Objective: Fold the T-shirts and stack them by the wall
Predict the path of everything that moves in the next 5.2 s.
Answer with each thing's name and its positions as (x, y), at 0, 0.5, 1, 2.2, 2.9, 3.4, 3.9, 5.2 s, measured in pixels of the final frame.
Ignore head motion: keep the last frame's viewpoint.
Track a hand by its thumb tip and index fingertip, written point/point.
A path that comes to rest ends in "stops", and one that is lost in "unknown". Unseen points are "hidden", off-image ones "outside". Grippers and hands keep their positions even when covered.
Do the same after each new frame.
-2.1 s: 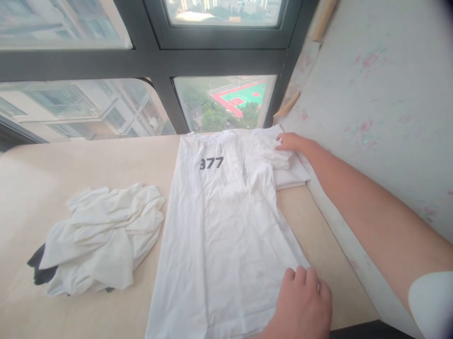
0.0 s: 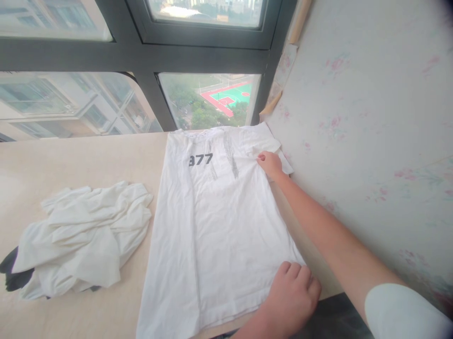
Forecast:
white T-shirt with 377 print: (214, 224) (217, 221) (217, 217) (220, 216) (217, 218) (216, 215) hidden (224, 201)
left hand: (316, 291)/(312, 288) (233, 257)/(237, 244) (187, 253)/(182, 231) (191, 254)/(187, 233) (279, 265)/(282, 254) unknown
right hand: (260, 160)/(258, 158) (248, 178)/(244, 169) (233, 227)/(232, 208) (245, 240)/(243, 221) (269, 149)/(276, 143) (261, 138)/(268, 129) unknown

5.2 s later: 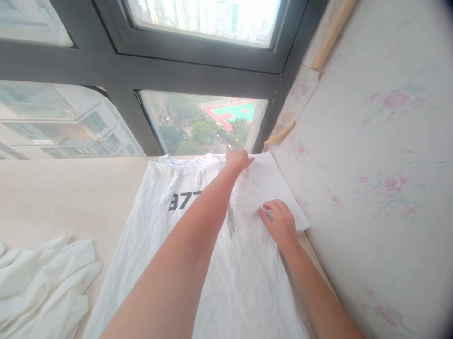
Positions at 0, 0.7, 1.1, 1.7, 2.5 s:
left hand: (254, 162)/(248, 160) (244, 159)/(240, 158) unknown
right hand: (263, 210)/(264, 210) (269, 213)/(269, 208) (254, 218)/(249, 215) (265, 217)/(256, 204) (262, 211)/(251, 204)

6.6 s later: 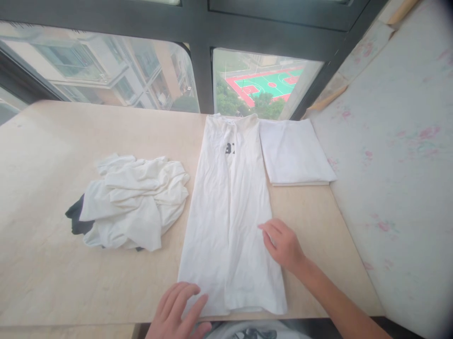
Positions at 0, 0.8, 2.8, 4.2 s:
white T-shirt with 377 print: (231, 202) (235, 220) (236, 178) (262, 132)
left hand: (204, 316)/(205, 300) outside (204, 150)/(201, 150) (216, 84)/(225, 82)
right hand: (269, 235)/(257, 228) (289, 334)/(272, 327) (264, 149)/(266, 143) (342, 97)/(346, 94)

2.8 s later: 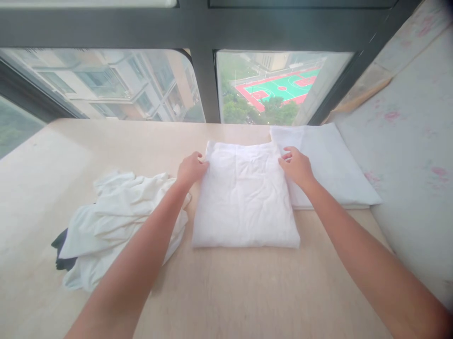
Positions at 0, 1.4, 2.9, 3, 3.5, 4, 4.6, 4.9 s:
white T-shirt with 377 print: (246, 196) (282, 149) (329, 167) (329, 167) (322, 164) (317, 171) (316, 172) (321, 172)
left hand: (208, 164)/(205, 164) (208, 82)/(221, 77) (291, 212)/(286, 217) (292, 214)/(288, 217) (291, 199)/(295, 188) (299, 207)/(298, 189) (309, 221)/(303, 190) (306, 222)/(305, 194)
right hand: (280, 162)/(283, 153) (431, 88)/(449, 82) (353, 217)/(344, 217) (359, 212)/(348, 208) (340, 193)/(339, 182) (336, 169)/(336, 158) (331, 167)/(337, 156) (334, 220)/(351, 204)

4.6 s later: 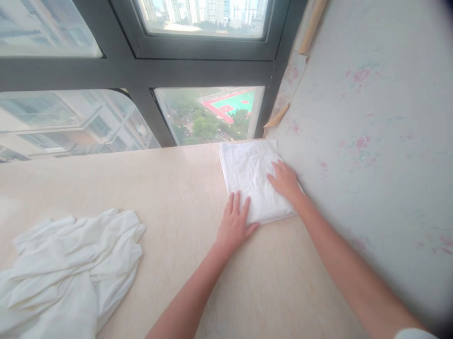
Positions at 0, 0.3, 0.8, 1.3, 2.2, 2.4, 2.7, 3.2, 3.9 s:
cream STAY ACTIVE T-shirt: (74, 271) (74, 271) (74, 271) (74, 271) (122, 314) (159, 284) (169, 277) (172, 276) (161, 299)
left hand: (257, 225)/(249, 199) (256, 226)/(251, 202) (251, 218)/(249, 199) (81, 299)/(35, 293) outside/(134, 323) (208, 338)/(212, 316) outside/(211, 338) outside outside
right hand: (268, 175)/(271, 165) (277, 219)/(286, 202) (282, 213)/(286, 196) (281, 232)/(283, 213) (257, 284)/(255, 258) (233, 328)/(226, 303) (235, 328)/(219, 311) (247, 328)/(234, 317) outside

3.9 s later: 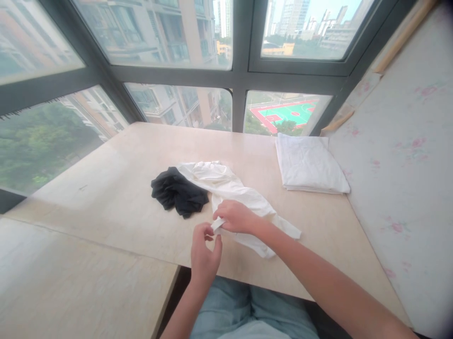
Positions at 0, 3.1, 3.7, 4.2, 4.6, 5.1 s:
cream STAY ACTIVE T-shirt: (237, 198) hidden (260, 205) (260, 202) (263, 205) (263, 205)

